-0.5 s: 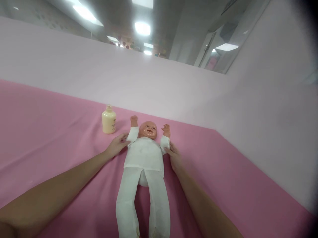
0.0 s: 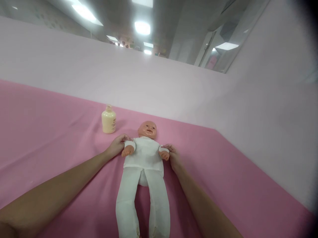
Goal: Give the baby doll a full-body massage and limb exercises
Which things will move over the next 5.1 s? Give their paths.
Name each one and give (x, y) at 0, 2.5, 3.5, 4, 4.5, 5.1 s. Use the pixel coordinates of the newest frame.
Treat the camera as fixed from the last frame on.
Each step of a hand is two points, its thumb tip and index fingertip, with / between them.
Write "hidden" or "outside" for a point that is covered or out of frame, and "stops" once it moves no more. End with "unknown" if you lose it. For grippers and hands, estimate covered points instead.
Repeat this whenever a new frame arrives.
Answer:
left hand: (128, 144)/(128, 141) (128, 141)/(129, 137) (130, 142)/(131, 134) (128, 143)/(131, 136) (126, 144)/(130, 139) (130, 141)/(132, 130)

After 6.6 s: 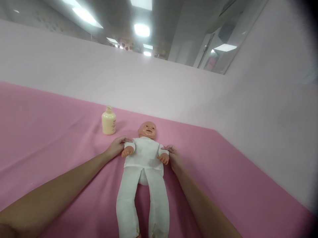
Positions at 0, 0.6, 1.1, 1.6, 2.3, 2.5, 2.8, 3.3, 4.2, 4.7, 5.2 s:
left hand: (128, 145)/(131, 141) (129, 142)/(129, 135) (129, 140)/(130, 135) (129, 141)/(130, 135) (130, 145)/(129, 141) (131, 145)/(130, 141) (130, 142)/(130, 137) (130, 141)/(130, 135) (130, 143)/(127, 132) (129, 144)/(131, 142) (129, 143)/(130, 134)

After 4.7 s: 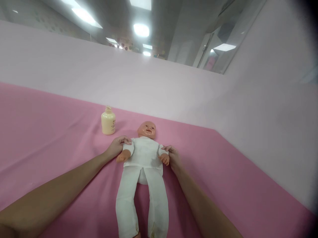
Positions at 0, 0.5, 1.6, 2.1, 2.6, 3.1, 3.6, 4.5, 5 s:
left hand: (129, 144)/(130, 142) (128, 142)/(130, 134) (130, 142)/(129, 133) (129, 144)/(130, 133) (126, 146)/(129, 142) (128, 141)/(128, 131) (128, 141)/(130, 134) (130, 144)/(128, 131) (130, 146)/(131, 141)
right hand: (163, 150)/(166, 151) (164, 148)/(165, 144) (165, 148)/(165, 142) (166, 148)/(170, 141) (165, 147)/(164, 146) (166, 149)/(167, 141) (166, 146)/(161, 142) (164, 147)/(165, 143) unknown

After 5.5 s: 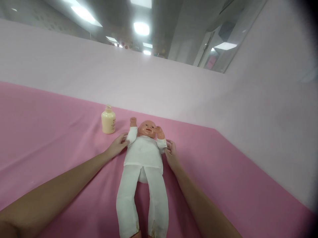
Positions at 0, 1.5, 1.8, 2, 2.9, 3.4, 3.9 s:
left hand: (130, 141)/(131, 134) (129, 142)/(128, 138) (125, 145)/(123, 144) (126, 145)/(124, 143) (129, 139)/(130, 135) (129, 140)/(129, 135) (128, 142)/(128, 129)
right hand: (164, 147)/(165, 140) (165, 148)/(168, 143) (164, 148)/(167, 147) (164, 149)/(166, 146) (165, 146)/(165, 139) (164, 146)/(163, 141) (164, 147)/(166, 140)

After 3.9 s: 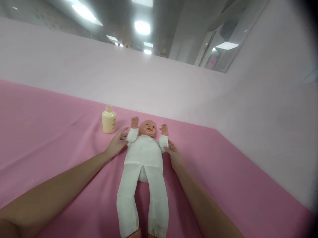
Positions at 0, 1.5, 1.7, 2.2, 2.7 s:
left hand: (129, 141)/(128, 128) (130, 139)/(131, 133) (130, 140)/(130, 133) (131, 140)/(127, 128) (125, 143)/(131, 137)
right hand: (165, 147)/(167, 140) (165, 146)/(166, 140) (165, 145)/(166, 141) (164, 146)/(167, 139) (164, 148)/(167, 150)

